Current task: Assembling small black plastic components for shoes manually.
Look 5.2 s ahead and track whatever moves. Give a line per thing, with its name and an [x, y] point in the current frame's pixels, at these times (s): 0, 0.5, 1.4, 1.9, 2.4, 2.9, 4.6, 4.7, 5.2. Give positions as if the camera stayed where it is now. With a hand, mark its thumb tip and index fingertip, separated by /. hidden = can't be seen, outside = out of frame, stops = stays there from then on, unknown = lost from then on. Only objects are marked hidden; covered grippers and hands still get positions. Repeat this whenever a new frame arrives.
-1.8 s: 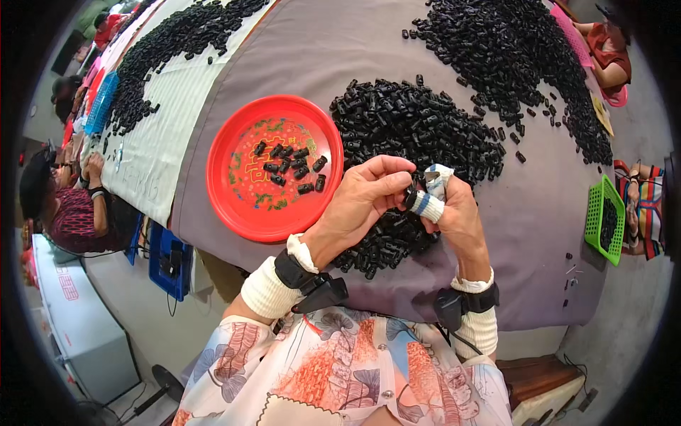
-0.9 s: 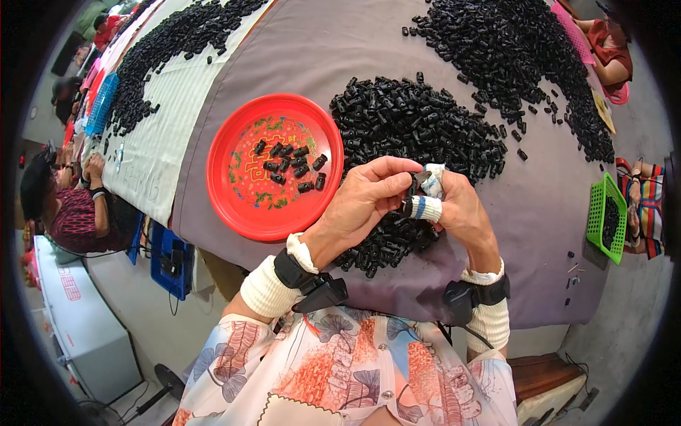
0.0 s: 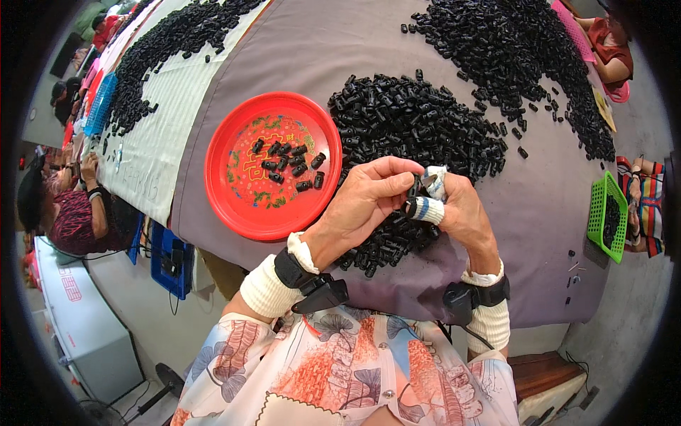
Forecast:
small metal trimming blade: [428, 180] [420, 185] [427, 183] [430, 175] [414, 174] [414, 183] [541, 156] [522, 165] [477, 169]
left hand: [406, 174]/[417, 169] [406, 177]/[416, 171] [402, 172]/[413, 167] [409, 178]/[418, 174] [394, 172]/[406, 166] [399, 169]/[411, 163] [423, 132]/[427, 131] [424, 165]/[425, 160] [424, 185]/[421, 174]
right hand: [406, 204]/[416, 197] [398, 210]/[411, 197] [404, 207]/[412, 197] [402, 198]/[418, 194] [390, 203]/[404, 190] [391, 205]/[402, 191] [531, 167]/[527, 175] [515, 174]/[512, 183] [468, 182]/[470, 192]

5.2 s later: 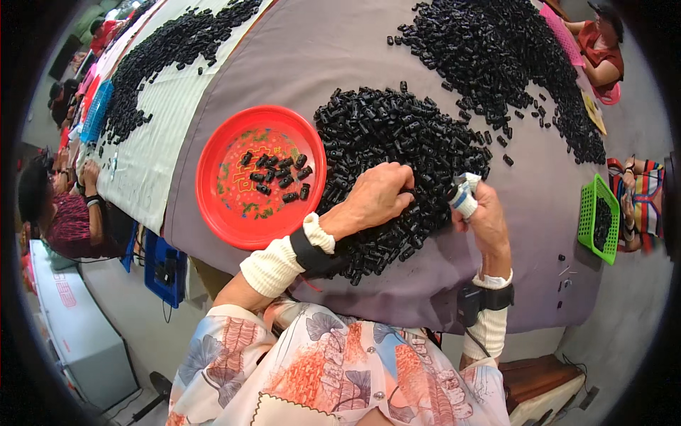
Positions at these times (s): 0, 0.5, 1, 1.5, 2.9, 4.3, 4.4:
small metal trimming blade: [461, 179] [401, 159] [403, 162] [414, 169] [411, 178] [399, 182] [399, 184]
small black plastic component: hidden [383, 179] [385, 179] [387, 177] [395, 185] [389, 192] [390, 193]
left hand: [409, 195]/[406, 185] [369, 178]/[378, 165] [379, 188]/[383, 167] [374, 169]/[387, 162] [380, 176]/[394, 170] [380, 182]/[394, 172] [381, 182]/[394, 174]
right hand: [452, 191]/[454, 201] [385, 181]/[387, 169] [387, 183]/[390, 177] [395, 189]/[404, 182] [382, 206]/[398, 194] stops

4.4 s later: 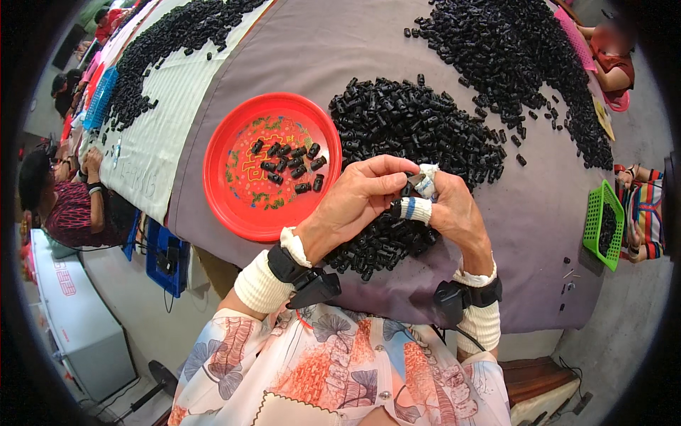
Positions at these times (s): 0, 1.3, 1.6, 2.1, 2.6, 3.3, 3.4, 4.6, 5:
small metal trimming blade: [416, 179] [425, 185] [419, 189] [426, 189] [418, 193] [422, 189] [422, 191] [424, 199] [435, 191]
small black plastic component: [408, 187] [412, 192] [410, 197] [414, 196] [411, 198] [413, 195] stops
left hand: [400, 177]/[413, 168] [405, 183]/[415, 177] [406, 183]/[416, 178] [409, 183]/[419, 177] [407, 181]/[419, 176] [406, 183]/[418, 177] [406, 183]/[418, 178] [413, 189]/[423, 183] [408, 182]/[420, 174]
right hand: [397, 206]/[413, 193] [401, 211]/[417, 198] [398, 215]/[412, 199] [402, 213]/[414, 198] [398, 212]/[409, 203] [400, 213]/[411, 201] [400, 214]/[411, 202] [403, 220]/[413, 210] [406, 215]/[418, 201]

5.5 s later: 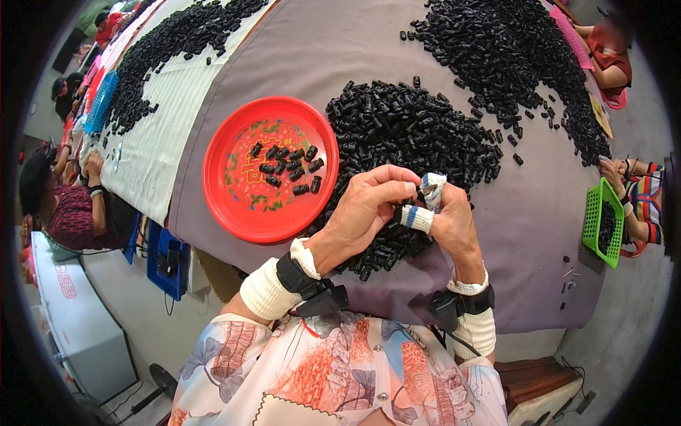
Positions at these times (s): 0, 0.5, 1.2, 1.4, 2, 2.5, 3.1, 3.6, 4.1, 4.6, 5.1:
small metal trimming blade: [429, 190] [419, 192] [414, 198] [420, 191] [411, 200] [456, 180] [472, 186] [441, 179] [427, 164] [411, 170] [409, 175]
small black plastic component: [414, 197] [409, 198] [407, 201] [410, 199] [405, 199] [317, 172] [296, 215] stops
small black plastic component: hidden hidden hidden hidden hidden hidden hidden [416, 198] [395, 176] [394, 175] [398, 181]
left hand: [406, 187]/[414, 179] [401, 183]/[413, 179] [401, 183]/[411, 179] [403, 183]/[413, 178] [400, 185]/[411, 183] [313, 163]/[321, 156] [405, 203]/[410, 192] [406, 199]/[405, 191] [383, 174]/[394, 161] [383, 165]/[399, 157] [388, 168]/[403, 161]
right hand: [399, 213]/[411, 200] [394, 216]/[408, 201] [390, 219]/[406, 206] [394, 215]/[409, 201] [390, 219]/[402, 209] [431, 193]/[441, 199] [451, 195]/[457, 203] [422, 194]/[426, 193] [401, 179]/[406, 184] [386, 201]/[400, 186] [387, 202]/[398, 188]

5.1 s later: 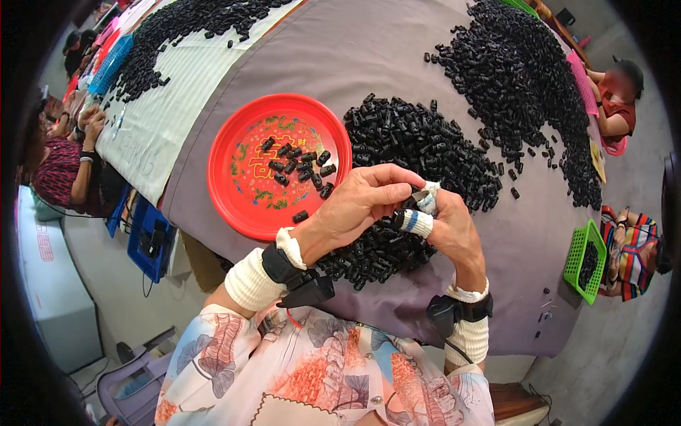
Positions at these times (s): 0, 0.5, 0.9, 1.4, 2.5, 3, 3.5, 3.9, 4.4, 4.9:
small metal trimming blade: [420, 195] [420, 206] [423, 200] [424, 206] [435, 195] [432, 196] [422, 198] [419, 200] [433, 197] [440, 198]
right hand: [397, 218]/[407, 206] [397, 226]/[408, 213] [398, 224]/[413, 207] [397, 226]/[409, 209] [402, 214]/[417, 203] [401, 215]/[416, 207] [397, 220]/[412, 210] [398, 219]/[412, 210] [404, 216]/[417, 208] [410, 209]/[421, 209]

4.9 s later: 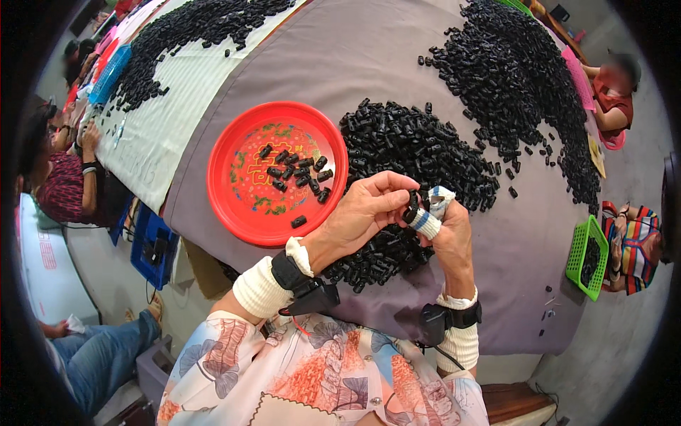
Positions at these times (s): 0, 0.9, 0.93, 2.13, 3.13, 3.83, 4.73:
small metal trimming blade: [436, 199] [421, 200] [422, 200] [474, 203] [464, 206] [442, 185] [449, 192]
small black plastic component: [413, 200] [413, 208] [413, 208] [332, 162] stops
small black plastic component: hidden hidden hidden hidden [422, 203] [413, 189] [412, 198]
left hand: [403, 193]/[413, 187] [407, 193]/[416, 192] [407, 193]/[416, 192] [380, 193]/[382, 186] [417, 204]/[418, 195] [401, 187]/[413, 174] [403, 193]/[415, 183]
right hand: [406, 211]/[417, 211] [397, 224]/[411, 214] [396, 224]/[410, 214] [458, 208]/[465, 225] [444, 215]/[448, 222] [406, 209]/[420, 201] [421, 208]/[428, 205]

